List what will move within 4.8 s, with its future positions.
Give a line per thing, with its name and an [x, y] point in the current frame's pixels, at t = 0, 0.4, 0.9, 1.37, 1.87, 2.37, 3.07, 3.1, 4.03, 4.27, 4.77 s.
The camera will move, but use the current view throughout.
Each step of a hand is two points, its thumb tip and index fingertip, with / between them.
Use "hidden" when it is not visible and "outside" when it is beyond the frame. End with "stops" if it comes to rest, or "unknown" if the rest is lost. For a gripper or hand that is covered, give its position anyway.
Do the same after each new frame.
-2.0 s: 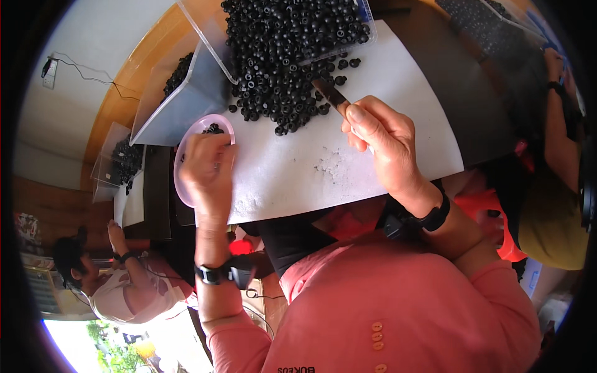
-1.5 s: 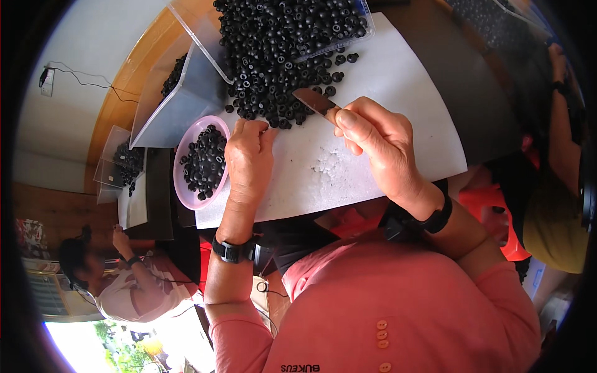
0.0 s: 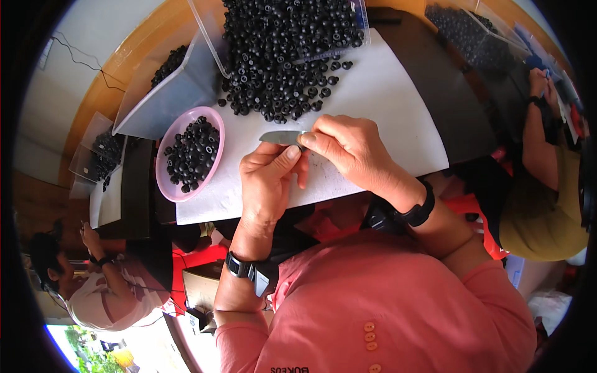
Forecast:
small knife: [300, 138] [300, 134] [299, 139] [299, 141] [294, 169] [300, 136] [332, 102] [337, 101] [352, 93] stops
small black plastic cap: [301, 147] [298, 147] [301, 151] [299, 153] [291, 147] [296, 149] [218, 129] [206, 127] hidden hidden hidden
bunch of black plastic caps: hidden hidden hidden hidden hidden hidden [278, 104] [278, 104] [289, 96] [293, 104] [291, 114]
left hand: [293, 145]/[300, 139] [289, 147]/[297, 139] [292, 152]/[298, 141] [290, 152]/[296, 144] [283, 147]/[293, 141] [287, 151]/[291, 141] [230, 140]/[232, 127] [211, 137]/[212, 125] [304, 110]/[273, 81] [309, 124]/[280, 90] [316, 159]/[294, 114]
right hand: [304, 136]/[323, 142] [307, 132]/[322, 141] [304, 136]/[326, 144] [304, 138]/[325, 145] [303, 154]/[317, 154] [306, 135]/[326, 142] [336, 111]/[337, 131] [343, 107]/[340, 128] [365, 98]/[345, 110] [362, 97]/[344, 109] [361, 95]/[345, 109]

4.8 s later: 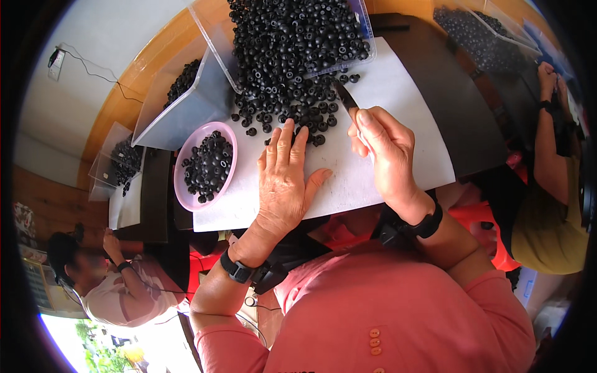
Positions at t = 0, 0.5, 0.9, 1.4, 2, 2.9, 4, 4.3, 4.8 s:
small knife: [353, 108] [350, 108] [347, 107] [344, 107] [321, 132] [305, 158] [304, 161] [303, 166] [315, 153]
bunch of black plastic caps: [296, 133] [281, 149] [276, 161] [278, 150] stops
left hand: [324, 172]/[302, 129] [304, 193]/[302, 162] [286, 206]/[287, 186] [277, 206]/[274, 197] [300, 176]/[301, 166] [297, 170]/[303, 167] [299, 169]/[308, 165] [296, 170]/[307, 165] [293, 167]/[308, 163]
right hand: [362, 112]/[348, 127] [360, 111]/[346, 124] [357, 111]/[345, 126] [354, 112]/[341, 125] [326, 132]/[335, 145] [310, 155]/[327, 160] [308, 158]/[331, 163] [306, 168]/[328, 170] [309, 164]/[336, 164]

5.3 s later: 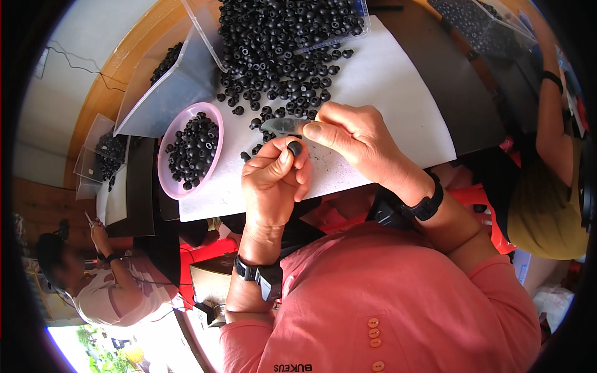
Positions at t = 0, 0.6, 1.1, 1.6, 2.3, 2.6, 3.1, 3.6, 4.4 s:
small knife: [304, 127] [298, 139] [298, 141] [296, 142] [296, 144] [294, 158] [319, 108] [318, 108] [311, 113]
small black plastic cap: [294, 147] [298, 151] [300, 152] [301, 154] [302, 155] [294, 140] [174, 136] hidden hidden
small black plastic cap: [245, 156] [245, 156] [245, 156] [245, 156] [245, 156] [245, 156] [245, 156] [245, 155] [262, 166]
left hand: [283, 146]/[299, 143] [284, 146]/[300, 148] [285, 146]/[305, 151] [286, 147]/[308, 154] [287, 148]/[309, 147] [281, 138]/[298, 137] [172, 142]/[172, 129] [246, 158]/[241, 150] [260, 176]/[258, 164]
right hand: [306, 132]/[331, 139] [303, 135]/[328, 142] [304, 137]/[326, 143] [302, 140]/[324, 144] [302, 142]/[323, 145] [302, 146]/[323, 148] [328, 106]/[329, 124] [329, 106]/[331, 126] [321, 111]/[329, 129]

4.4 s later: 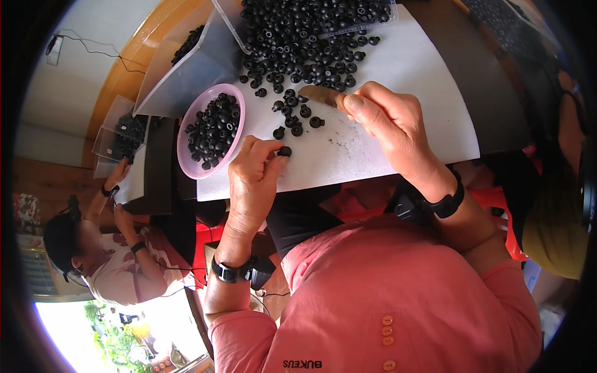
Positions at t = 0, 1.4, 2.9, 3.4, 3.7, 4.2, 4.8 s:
small knife: [338, 100] [324, 125] [320, 128] [323, 121] [322, 122] [321, 125] [337, 99]
small black plastic cap: [285, 151] [326, 140] [320, 139] [322, 135] [324, 137] [323, 138] [318, 130]
left hand: [282, 160]/[280, 148] [318, 135]/[329, 126] [311, 136]/[323, 129] [313, 136]/[318, 127] [313, 137]/[318, 129] [314, 137]/[322, 128] [312, 130]/[319, 118]
right hand: [348, 99]/[355, 117] [335, 143]/[335, 122] [327, 126]/[347, 132] [328, 119]/[350, 128] [327, 121]/[351, 129] [327, 122]/[349, 130] [336, 115]/[350, 121]

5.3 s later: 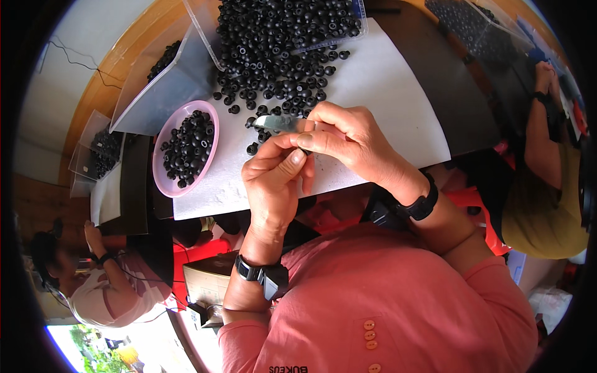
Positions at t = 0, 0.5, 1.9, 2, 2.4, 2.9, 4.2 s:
small knife: [298, 125] [303, 130] [298, 157] [298, 155] [302, 136] [303, 140] [337, 102]
left hand: [298, 150]/[302, 136] [288, 148]/[295, 139] [287, 146]/[300, 141] [285, 144]/[298, 138] [293, 143]/[303, 142] [296, 148]/[307, 148] [291, 143]/[281, 135]
right hand: [301, 140]/[319, 140] [308, 129]/[331, 137] [306, 149]/[322, 149] [310, 146]/[324, 147] [309, 135]/[330, 142] [308, 139]/[330, 144] [351, 106]/[340, 123]

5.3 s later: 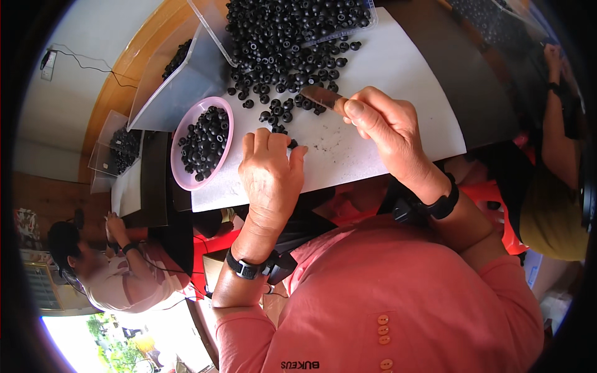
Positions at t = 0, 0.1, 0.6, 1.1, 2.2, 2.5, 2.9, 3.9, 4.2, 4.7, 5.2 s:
small knife: [338, 103] [337, 104] [319, 132] [317, 132] [310, 136] [309, 138] [326, 115] [314, 129] [311, 133] [313, 138] [320, 132]
small black plastic cap: [293, 144] [290, 146] [304, 145] [318, 145] [313, 147] [312, 149] [306, 139] [312, 143] [313, 146] [314, 149] [312, 143]
left hand: [295, 150]/[287, 142] [288, 152]/[284, 145] [299, 148]/[301, 142] [309, 141]/[319, 135] [303, 145]/[313, 137] [303, 146]/[314, 141] [299, 141]/[307, 131] [303, 144]/[309, 135] [304, 147]/[309, 136] [304, 147]/[315, 142] [300, 138]/[309, 130]
right hand: [348, 104]/[349, 119] [347, 105]/[349, 119] [323, 141]/[335, 131] [327, 147]/[328, 127] [317, 135]/[335, 139] [314, 138]/[333, 139] [330, 122]/[340, 127] [322, 128]/[339, 134] [318, 132]/[342, 138] [317, 137]/[342, 142] [322, 135]/[338, 139]

